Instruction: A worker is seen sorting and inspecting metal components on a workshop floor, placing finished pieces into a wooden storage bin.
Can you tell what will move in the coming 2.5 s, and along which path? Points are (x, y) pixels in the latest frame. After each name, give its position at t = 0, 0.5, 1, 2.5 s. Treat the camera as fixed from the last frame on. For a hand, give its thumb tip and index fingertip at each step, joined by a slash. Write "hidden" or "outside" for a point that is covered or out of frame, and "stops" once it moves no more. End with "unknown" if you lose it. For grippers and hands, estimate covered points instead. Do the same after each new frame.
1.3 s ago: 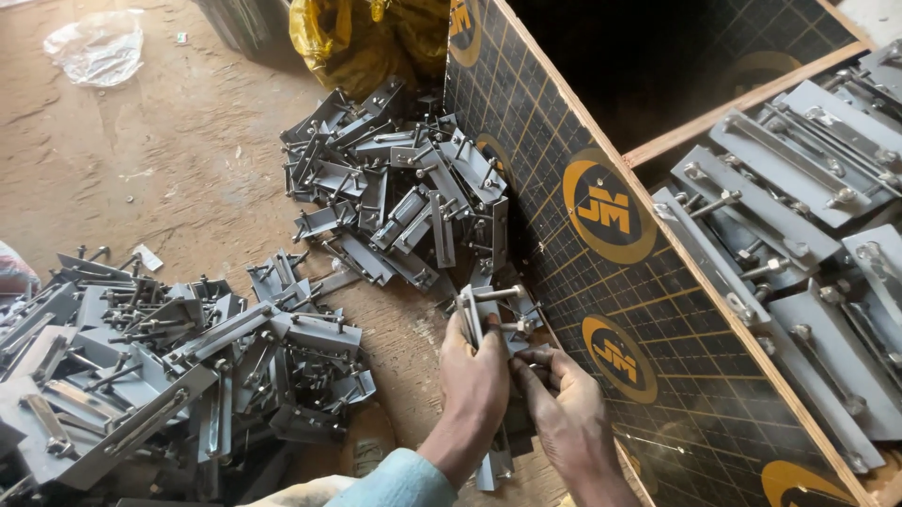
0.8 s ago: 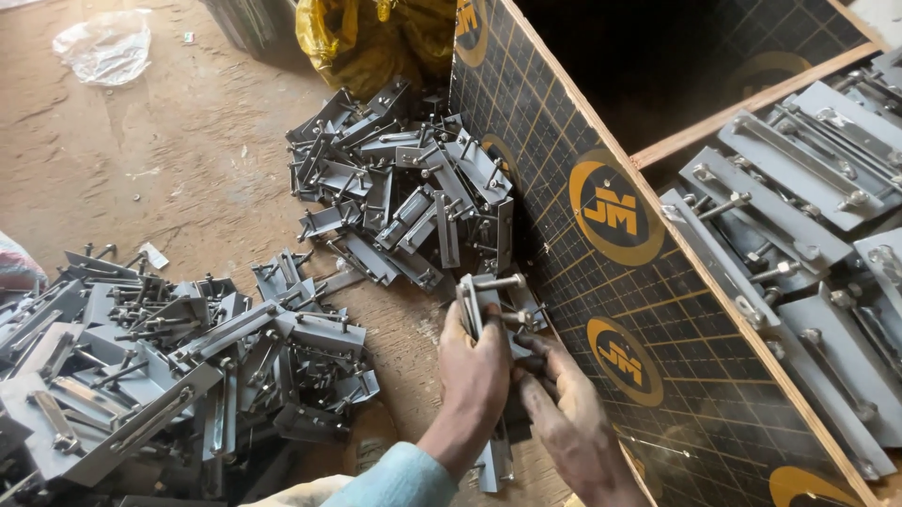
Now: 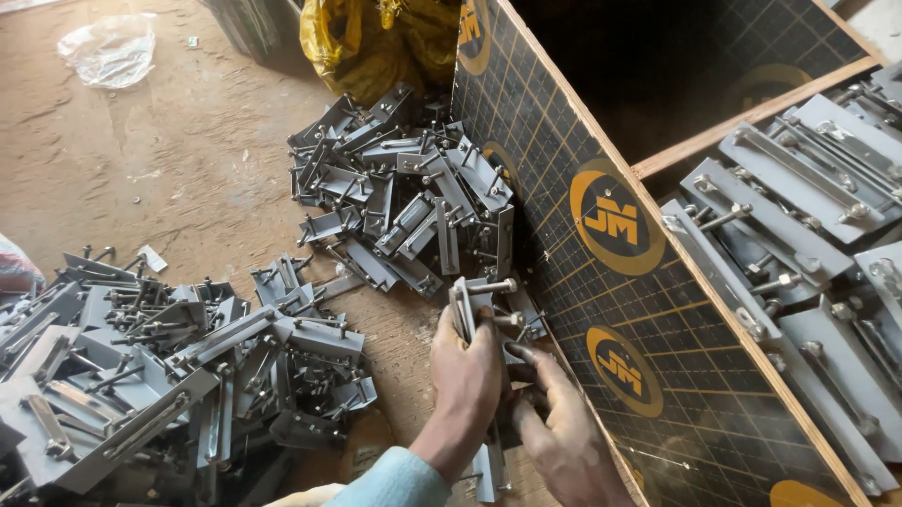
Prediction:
left hand: (482, 314)/(495, 315) (492, 334)/(503, 326) (489, 323)/(494, 311) (483, 321)/(492, 324)
right hand: (511, 393)/(495, 342) (518, 373)/(499, 355) (504, 394)/(500, 339) (506, 379)/(501, 342)

